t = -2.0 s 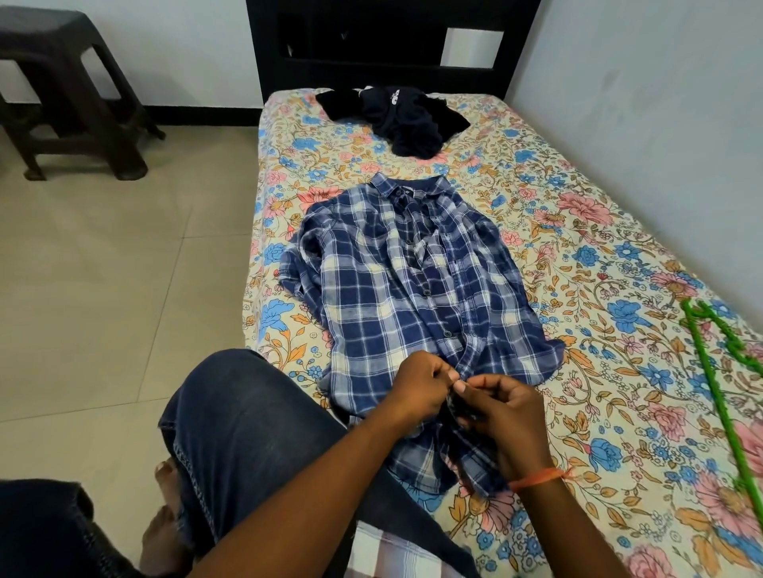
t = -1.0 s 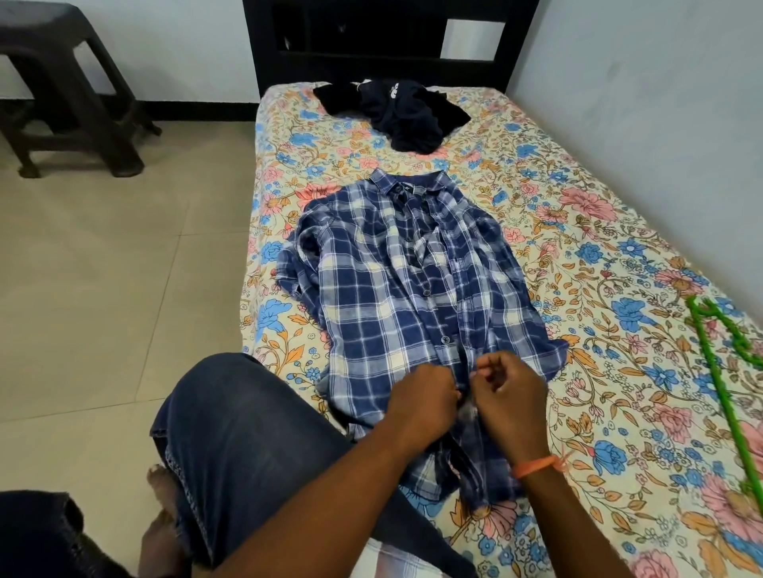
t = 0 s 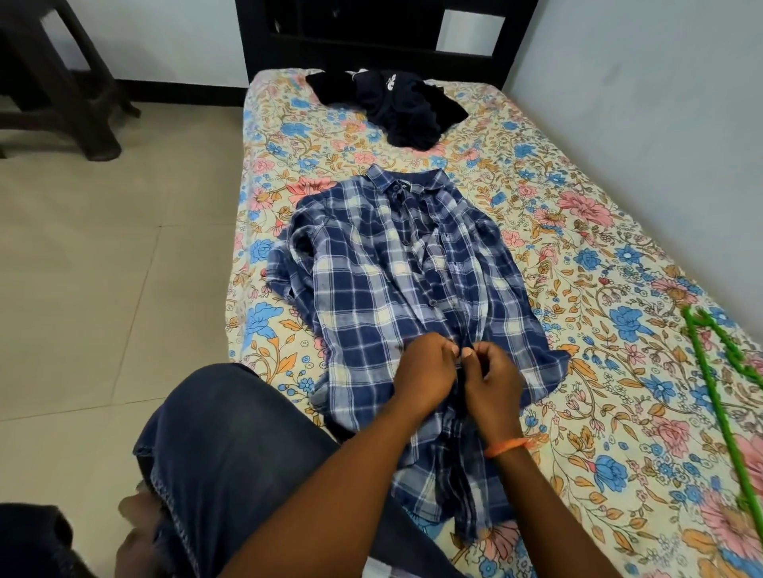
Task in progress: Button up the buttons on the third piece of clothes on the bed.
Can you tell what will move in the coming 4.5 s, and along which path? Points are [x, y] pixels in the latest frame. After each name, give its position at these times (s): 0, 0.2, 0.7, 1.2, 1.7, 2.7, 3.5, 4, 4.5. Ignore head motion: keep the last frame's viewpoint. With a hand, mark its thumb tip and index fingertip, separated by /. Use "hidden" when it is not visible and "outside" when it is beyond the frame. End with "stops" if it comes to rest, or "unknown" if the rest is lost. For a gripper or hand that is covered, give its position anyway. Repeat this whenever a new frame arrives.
left hand: [447, 344]/[451, 369] [441, 356]/[439, 369] [440, 351]/[447, 367] [446, 343]/[449, 359] [444, 341]/[445, 356] [439, 326]/[435, 337] [430, 313]/[438, 319] stops
right hand: [469, 350]/[464, 358] [467, 352]/[462, 365] [461, 354]/[456, 354] [453, 355]/[455, 357] [465, 354]/[463, 354] [441, 314]/[454, 312] [447, 313]/[445, 315] [444, 321]/[445, 318] [443, 325]/[438, 322]

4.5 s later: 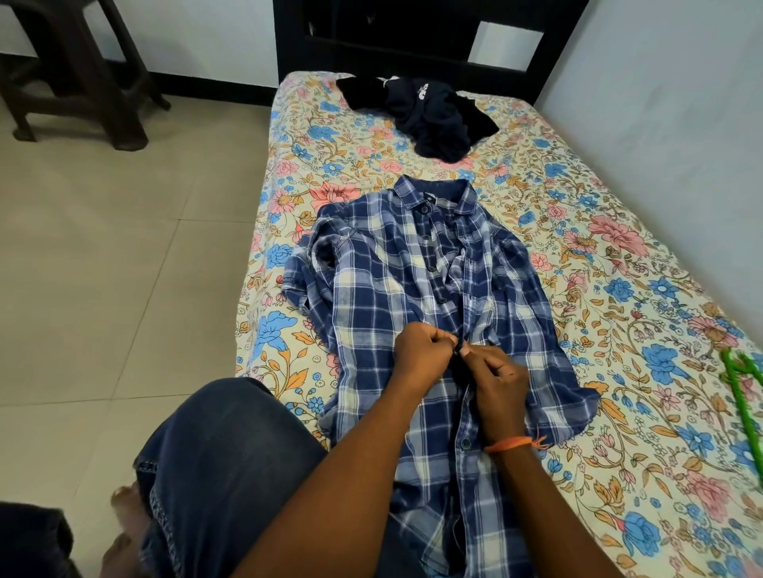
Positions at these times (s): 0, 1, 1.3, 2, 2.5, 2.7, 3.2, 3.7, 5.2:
left hand: [452, 340]/[458, 348] [458, 332]/[455, 333] [459, 328]/[452, 334] [455, 332]/[454, 349] [460, 330]/[457, 358] [457, 332]/[452, 360] [464, 346]/[456, 323] [439, 306]/[445, 312] [449, 318]/[450, 328]
right hand: [464, 351]/[459, 348] [460, 341]/[464, 335] [450, 351]/[463, 338] [462, 342]/[464, 341] [478, 340]/[478, 356] [477, 345]/[475, 360] [460, 308]/[463, 303] [466, 317]/[472, 320] [449, 328]/[456, 324]

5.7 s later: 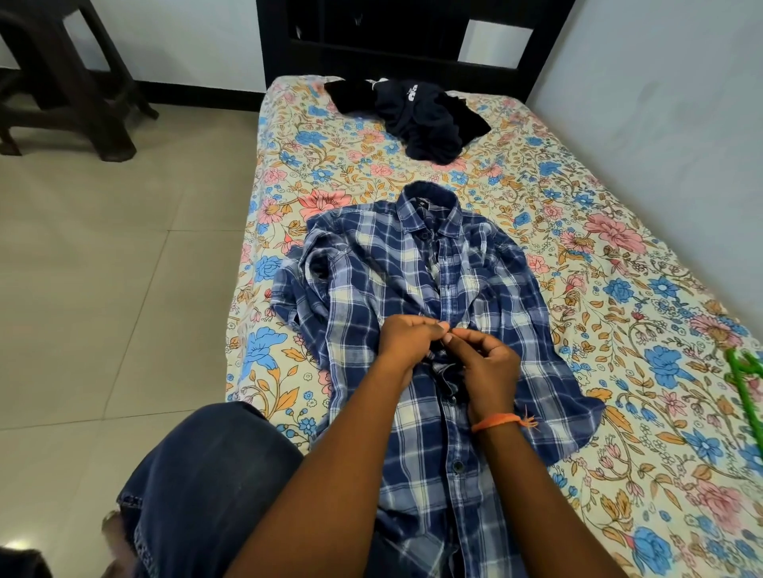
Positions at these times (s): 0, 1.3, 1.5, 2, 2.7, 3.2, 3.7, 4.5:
left hand: [447, 330]/[444, 328] [427, 292]/[427, 306] [427, 298]/[431, 308] [435, 307]/[440, 311] [433, 303]/[429, 325] [438, 303]/[437, 310] [435, 301]/[435, 315] [436, 308]/[423, 306]
right hand: [445, 339]/[452, 335] [464, 301]/[459, 301] [463, 301]/[461, 300] [448, 311]/[444, 309] [439, 317]/[441, 315] [439, 315]/[441, 313] [444, 313]/[442, 314] [447, 295]/[442, 303]

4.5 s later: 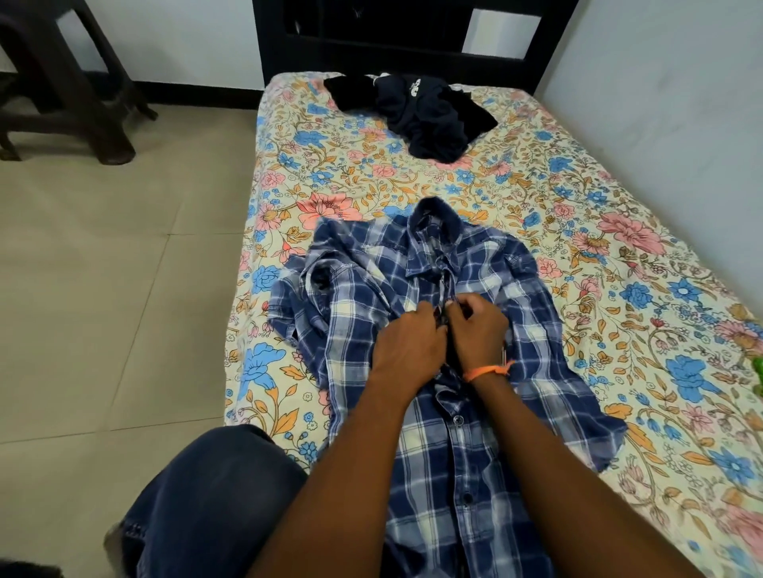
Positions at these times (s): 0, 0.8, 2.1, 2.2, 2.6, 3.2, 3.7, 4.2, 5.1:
blue plaid shirt: [441, 379] [441, 381] [448, 388] [451, 390] [439, 391] [455, 411] [449, 420] [453, 414] [441, 417]
left hand: [443, 321]/[428, 318] [431, 329]/[434, 333] [431, 351]/[442, 317] [425, 341]/[431, 317] [297, 308]/[262, 303] [369, 277]/[358, 270] [420, 360]/[425, 303] [414, 335]/[401, 301] [408, 330]/[421, 304]
right hand: [454, 305]/[449, 314] [454, 328]/[454, 323] [698, 438]/[737, 444] [706, 437]/[716, 440] [502, 315]/[504, 297] [387, 319]/[380, 301] [431, 328]/[436, 292] [456, 310]/[446, 301] [438, 319]/[439, 294]

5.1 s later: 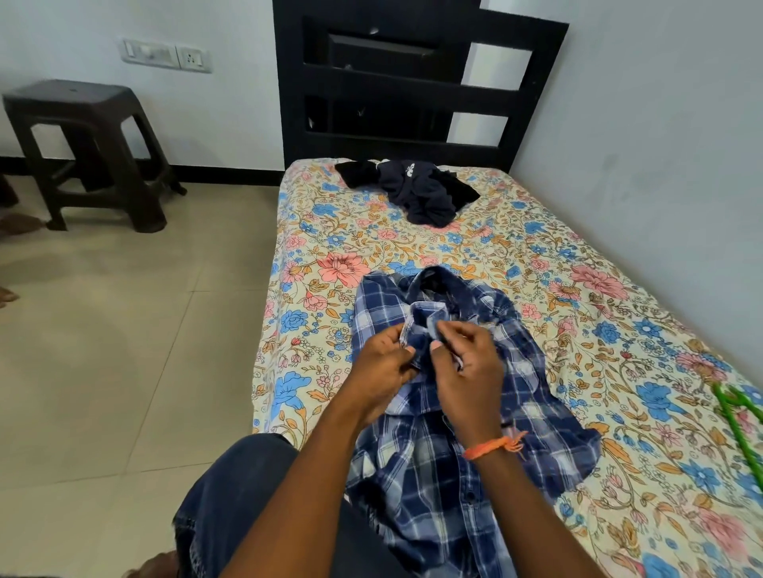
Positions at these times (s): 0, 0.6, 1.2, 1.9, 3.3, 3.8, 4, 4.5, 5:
left hand: [415, 351]/[424, 331] [415, 353]/[420, 351] [417, 361]/[435, 325] [431, 367]/[429, 352] [430, 371]/[429, 371] [427, 362]/[428, 374] [424, 357]/[427, 370] [416, 353]/[410, 346] [356, 357]/[362, 312]
right hand: [438, 340]/[437, 321] [425, 359]/[431, 353] [437, 350]/[448, 345] [438, 351]/[437, 360] [437, 372]/[436, 378] [435, 364]/[438, 376] [434, 359]/[439, 374] [426, 372]/[422, 367] [538, 398]/[560, 393]

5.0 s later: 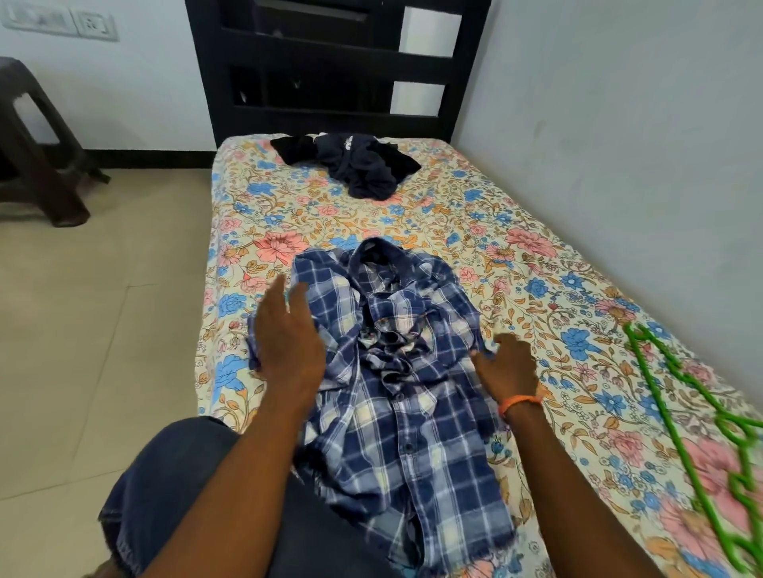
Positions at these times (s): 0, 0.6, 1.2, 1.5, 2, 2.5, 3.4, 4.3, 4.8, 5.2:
blue plaid shirt: [391, 379] [386, 377] [375, 378] [376, 381] [376, 380] [374, 384] [370, 379] stops
left hand: [292, 332]/[294, 287] [488, 341]/[472, 347] [369, 330]/[377, 333] [380, 323]/[379, 333] [388, 354]/[376, 356] [388, 333]/[387, 329] [420, 398]/[424, 390] [419, 377]/[419, 363] [414, 372]/[412, 384] [418, 386]/[411, 390]
right hand: [471, 352]/[492, 346] [472, 281]/[462, 272] [404, 378]/[418, 379] [430, 341]/[428, 341] [419, 363]/[425, 357] [398, 370]/[405, 347] [445, 372]/[445, 354] [424, 375]/[428, 384] [424, 367]/[419, 383] [422, 382]/[437, 403]

